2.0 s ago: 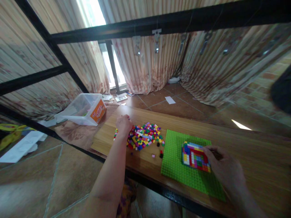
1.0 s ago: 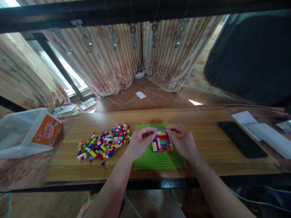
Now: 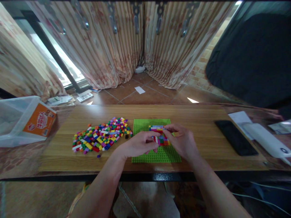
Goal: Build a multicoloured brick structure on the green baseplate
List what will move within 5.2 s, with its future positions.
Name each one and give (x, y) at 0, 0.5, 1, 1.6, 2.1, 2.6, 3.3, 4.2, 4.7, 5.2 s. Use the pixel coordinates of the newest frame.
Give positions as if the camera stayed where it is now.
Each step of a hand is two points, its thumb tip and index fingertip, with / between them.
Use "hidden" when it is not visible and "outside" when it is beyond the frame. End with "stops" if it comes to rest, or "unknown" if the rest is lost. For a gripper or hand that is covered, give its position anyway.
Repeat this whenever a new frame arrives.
left hand: (161, 145)/(164, 139) (162, 147)/(166, 140) (163, 148)/(167, 138) (164, 148)/(170, 138) (165, 151)/(170, 139) (148, 139)/(155, 136) (102, 136)/(106, 133) (115, 130)/(116, 127) (155, 133)/(152, 132) (155, 132)/(153, 134)
right hand: (165, 130)/(163, 130) (162, 135)/(163, 136) (167, 133)/(166, 133) (163, 133)/(166, 134) (163, 133)/(165, 134) (165, 131)/(166, 134) (166, 130)/(167, 133) (166, 127)/(166, 130) (154, 130)/(152, 131) (156, 130)/(154, 132)

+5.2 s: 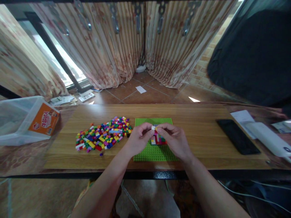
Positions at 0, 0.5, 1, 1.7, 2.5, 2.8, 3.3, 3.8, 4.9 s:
white brick: (153, 128) (145, 123) (146, 124) (145, 124) (150, 125) (155, 127) (155, 128) (148, 124) (148, 125)
small red brick: hidden hidden hidden hidden hidden hidden (157, 133) (165, 128) (160, 136)
left hand: (157, 131)/(155, 133) (148, 126)/(147, 128) (148, 126)/(147, 128) (148, 126)/(148, 129) (154, 130)/(152, 128) (158, 131)/(157, 130) (158, 133)/(158, 133) (151, 128)/(150, 129) (149, 128)/(150, 130)
right hand: (157, 129)/(156, 131) (166, 131)/(164, 132) (164, 132)/(161, 133) (162, 129)/(166, 125) (160, 128)/(160, 126) (157, 130)/(155, 132) (157, 132)/(156, 135) (165, 132)/(165, 134) (162, 135)/(161, 136)

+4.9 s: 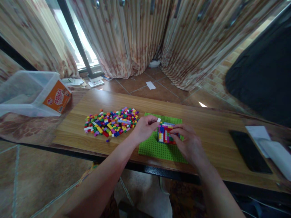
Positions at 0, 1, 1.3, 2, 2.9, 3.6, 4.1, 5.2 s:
white brick: (159, 121) (158, 119) (158, 120) (158, 121) (167, 125) (159, 120) stops
small purple brick: hidden hidden hidden hidden (168, 130) (176, 130) (168, 129) hidden
left hand: (160, 124)/(159, 126) (159, 124)/(158, 126) (159, 124)/(159, 125) (160, 125)/(159, 126) (172, 130)/(170, 128) (162, 124)/(161, 121) (161, 125)/(161, 123) (160, 125)/(161, 124)
right hand: (172, 133)/(169, 134) (173, 133)/(170, 134) (172, 133)/(171, 133) (171, 132)/(174, 132) (169, 130)/(166, 130) (176, 129)/(172, 127) (171, 129)/(167, 129) (173, 126)/(175, 125)

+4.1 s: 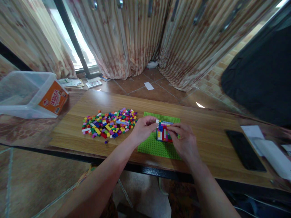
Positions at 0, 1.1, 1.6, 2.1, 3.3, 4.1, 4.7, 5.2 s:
white brick: (157, 122) (158, 122) (157, 122) (160, 126) (138, 139) hidden hidden (136, 134)
left hand: (159, 126)/(159, 123) (159, 126)/(159, 125) (159, 126)/(159, 125) (162, 128)/(162, 126) (126, 127)/(131, 127) (128, 128)/(129, 130) (128, 126)/(131, 128) (129, 126)/(130, 127)
right hand: (169, 130)/(166, 129) (171, 126)/(174, 126) (170, 127)/(172, 126) (172, 127)/(169, 126) (142, 141)/(136, 141) (137, 142)/(137, 140) (130, 139)/(131, 139) (154, 132)/(151, 128)

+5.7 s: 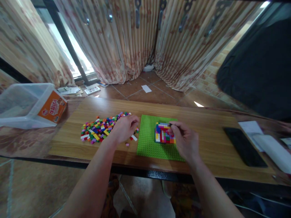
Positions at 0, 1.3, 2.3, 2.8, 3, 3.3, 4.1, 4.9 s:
small black brick: (169, 125) (165, 130) hidden hidden hidden hidden hidden hidden
small dark brick: hidden hidden hidden hidden (134, 131) (151, 130) hidden hidden
left hand: (136, 123)/(139, 125) (146, 130)/(149, 132) (129, 133)/(136, 133) (131, 132)/(134, 133) (131, 131)/(134, 132) (147, 130)/(149, 131) (164, 133)/(166, 133) (165, 134)/(166, 136)
right hand: (173, 125)/(168, 125) (167, 129)/(164, 130) (167, 129)/(166, 129) (167, 129)/(166, 129) (169, 128)/(167, 128) (176, 125)/(174, 125) (173, 126)/(172, 125) (169, 130)/(168, 124)

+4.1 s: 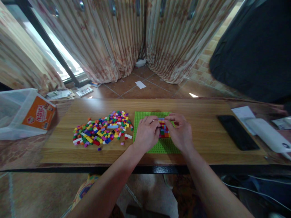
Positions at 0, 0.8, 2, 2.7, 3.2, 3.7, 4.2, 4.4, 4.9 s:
small pink brick: (122, 144) (122, 144) (122, 144) (124, 140) (125, 138) hidden hidden hidden hidden
left hand: (158, 128)/(160, 128) (159, 129)/(160, 131) (116, 109)/(119, 107) (117, 126)/(124, 126) (121, 128)/(124, 129) (153, 128)/(156, 129) (156, 128)/(157, 129) (156, 129)/(157, 128) (155, 127)/(156, 126)
right hand: (167, 120)/(165, 120) (163, 125)/(162, 119) (129, 143)/(126, 145) (125, 141)/(122, 142) (127, 141)/(123, 142) (171, 112)/(169, 112) (172, 115)/(168, 114) (167, 118)/(164, 118) (160, 127)/(155, 125)

